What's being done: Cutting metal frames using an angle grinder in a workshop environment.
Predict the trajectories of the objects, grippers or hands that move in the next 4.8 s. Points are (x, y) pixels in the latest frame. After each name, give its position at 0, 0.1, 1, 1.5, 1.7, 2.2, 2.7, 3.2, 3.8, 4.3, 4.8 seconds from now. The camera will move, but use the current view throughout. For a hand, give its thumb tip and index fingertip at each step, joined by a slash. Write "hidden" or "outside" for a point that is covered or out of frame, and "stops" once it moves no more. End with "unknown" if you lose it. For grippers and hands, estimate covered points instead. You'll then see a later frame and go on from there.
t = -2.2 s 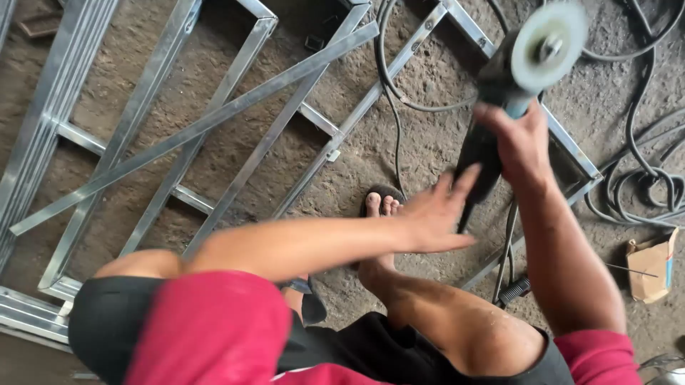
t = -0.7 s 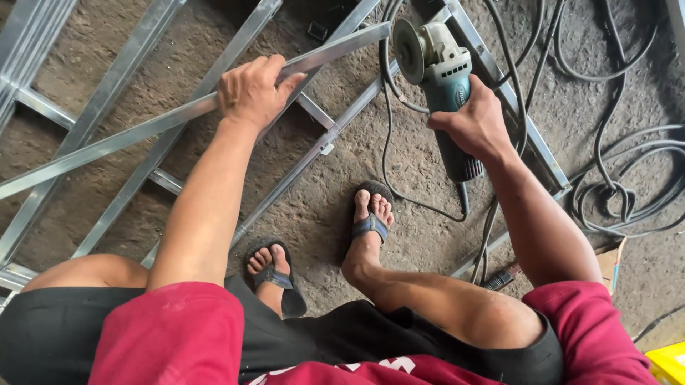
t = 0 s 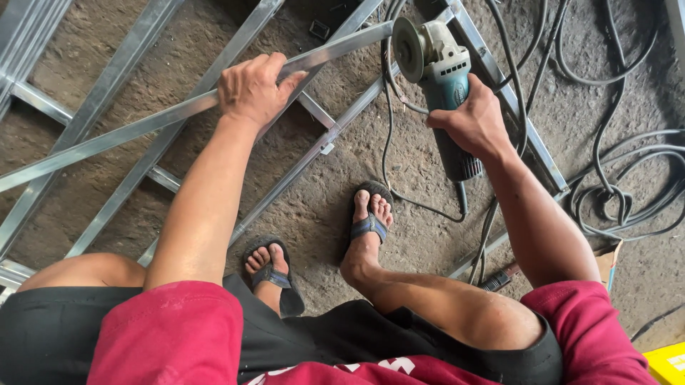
teal angle grinder: (446, 90) (446, 90) (444, 81) (445, 64) (444, 62) (446, 71) (447, 70) (447, 65) (444, 56) (440, 83) (459, 90)
long square metal tube: (186, 109) (185, 111) (175, 110) (176, 109) (176, 109) (173, 110) (174, 108) (171, 109) (172, 109) (172, 109) (183, 115)
right hand: (430, 123)/(447, 98) (431, 122)/(450, 99) (425, 112)/(444, 84) (427, 100)/(446, 73) (426, 102)/(447, 71) (427, 106)/(444, 77) (420, 103)/(453, 79) (425, 101)/(440, 71) (424, 94)/(439, 69) (422, 114)/(442, 90) (444, 119)/(463, 91)

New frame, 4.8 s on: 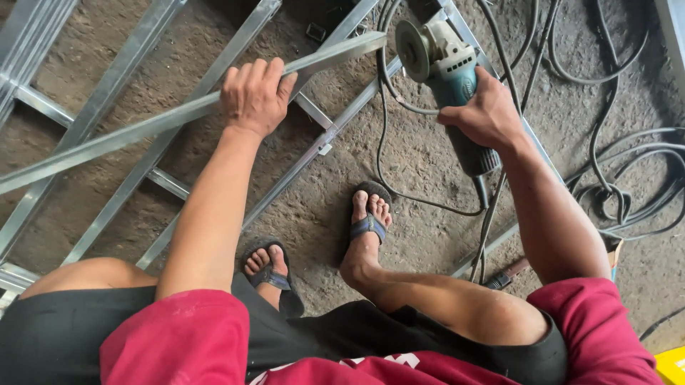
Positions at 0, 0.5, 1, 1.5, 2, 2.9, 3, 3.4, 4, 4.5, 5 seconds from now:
teal angle grinder: (455, 88) (463, 89) (463, 84) (462, 83) (438, 100) (427, 111) (427, 111) (426, 111) stops
long square metal tube: (184, 113) (172, 122) (164, 123) (138, 112) (153, 57) stops
left hand: (295, 75)/(277, 72) (278, 92)/(263, 79) (277, 94)/(266, 75) (291, 106)/(261, 93) (287, 63)/(243, 72) (292, 71)/(246, 72) stops
right hand: (441, 116)/(459, 88) (458, 120)/(467, 84) (453, 115)/(462, 78) (451, 114)/(464, 74) (429, 133)/(439, 103) (421, 141)/(431, 111) (422, 141)/(432, 112) (421, 140)/(431, 111) (420, 140)/(428, 112) stops

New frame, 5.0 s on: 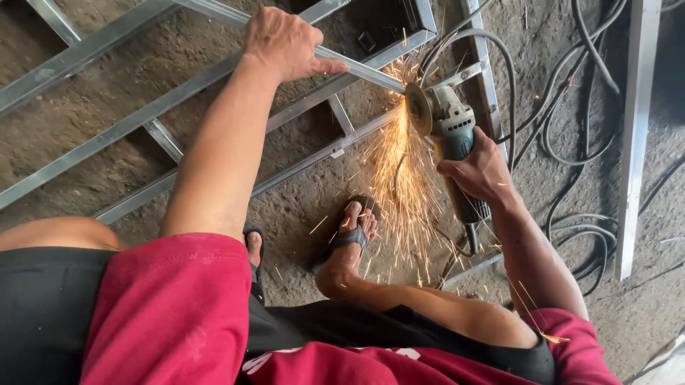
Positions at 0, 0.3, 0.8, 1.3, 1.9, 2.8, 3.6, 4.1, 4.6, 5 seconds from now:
long square metal tube: (209, 9) (206, 7) (207, 8) (204, 6) (208, 8) (205, 8) (206, 7) (204, 8) (209, 19) (210, 37)
left hand: (343, 73)/(295, 53) (343, 73)/(296, 54) (344, 75)/(296, 55) (341, 73)/(295, 52) (343, 75)/(294, 55) (343, 78)/(294, 57) (341, 77)/(294, 58) (335, 78)/(292, 57) (339, 85)/(302, 60) (335, 82)/(307, 65)

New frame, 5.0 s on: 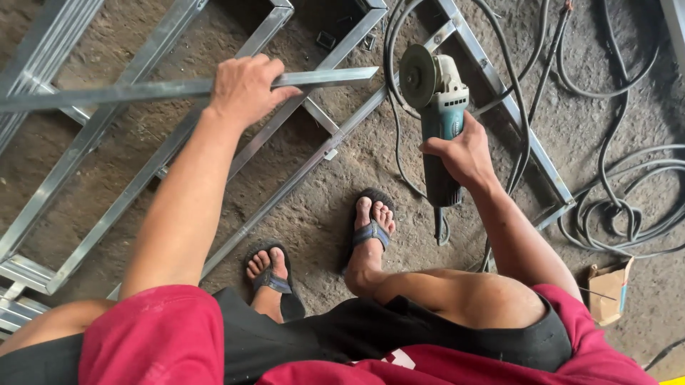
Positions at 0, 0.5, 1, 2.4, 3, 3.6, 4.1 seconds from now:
teal angle grinder: (443, 123) (442, 119) (421, 95) (399, 79) (397, 73) (396, 70) (397, 67)
long square metal tube: (177, 89) (228, 154) (249, 152) (257, 147) (257, 146) (259, 147) (264, 145)
left hand: (301, 93)/(272, 85) (308, 108)/(286, 91) (313, 103)/(296, 92) (320, 105)/(297, 89) stops
right hand: (425, 147)/(439, 126) (416, 142)/(434, 127) (397, 121)/(417, 102) (378, 108)/(399, 91) (382, 104)/(396, 80) (384, 98)/(396, 74) (384, 99)/(396, 69)

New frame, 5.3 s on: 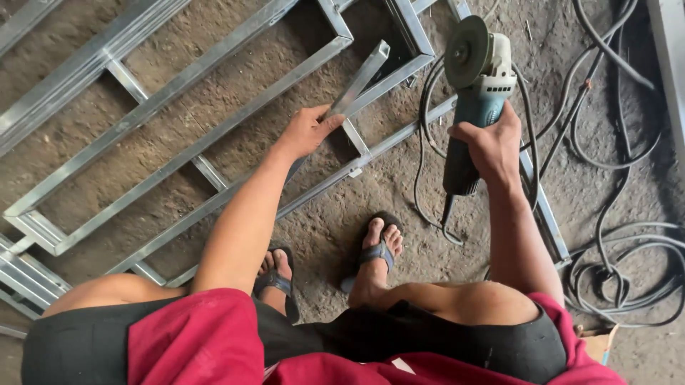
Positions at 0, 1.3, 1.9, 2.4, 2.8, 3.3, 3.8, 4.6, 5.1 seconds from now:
teal angle grinder: (478, 107) (444, 112) (449, 128) (491, 125) (483, 133) (462, 118) (448, 115) (441, 110) (445, 110)
long square metal tube: (300, 160) (292, 154) (298, 178) (213, 145) (203, 130) (195, 132) stops
left hand: (345, 112)/(333, 109) (326, 131)/(324, 103) (342, 135)/(336, 115) (335, 132)/(305, 133) (336, 111)/(299, 119) (324, 112)/(292, 125) stops
right hand: (448, 128)/(474, 116) (417, 138)/(438, 121) (429, 154)/(447, 134) (461, 148)/(484, 135) (461, 159)/(481, 141) (459, 146)/(463, 116) (449, 142)/(452, 110) (444, 140)/(447, 109) (450, 141)/(452, 108)

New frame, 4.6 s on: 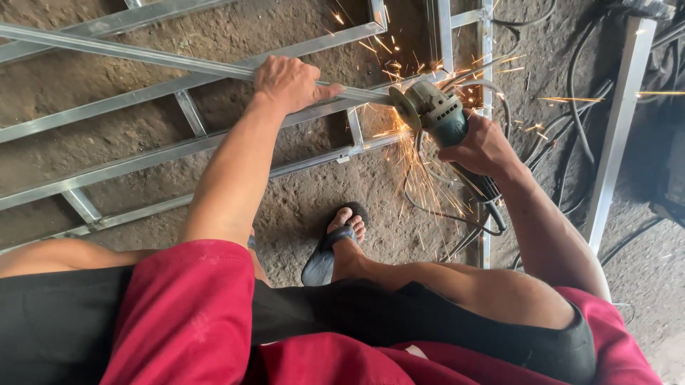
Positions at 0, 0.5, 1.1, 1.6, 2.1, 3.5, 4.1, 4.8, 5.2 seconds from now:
teal angle grinder: (447, 128) (451, 129) (448, 125) (445, 122) (454, 131) (443, 126) (487, 135) (474, 136) (470, 137)
long square metal tube: (198, 66) (195, 65) (195, 66) (195, 67) (195, 69) (184, 64) (223, 107) (247, 129) (247, 127)
left hand: (339, 92)/(299, 90) (338, 92)/(299, 91) (338, 92)/(298, 92) (338, 94)/(299, 91) (338, 105)/(303, 95) (343, 97)/(305, 91) (357, 99)/(345, 90) (363, 109)/(350, 92) (359, 108)/(350, 90)
right hand: (442, 155)/(452, 128) (447, 158)/(456, 129) (444, 154)/(453, 125) (438, 152)/(451, 122) (444, 158)/(457, 132) (423, 156)/(445, 127) (461, 153)/(483, 142) (443, 151)/(468, 144) (442, 154)/(465, 146)

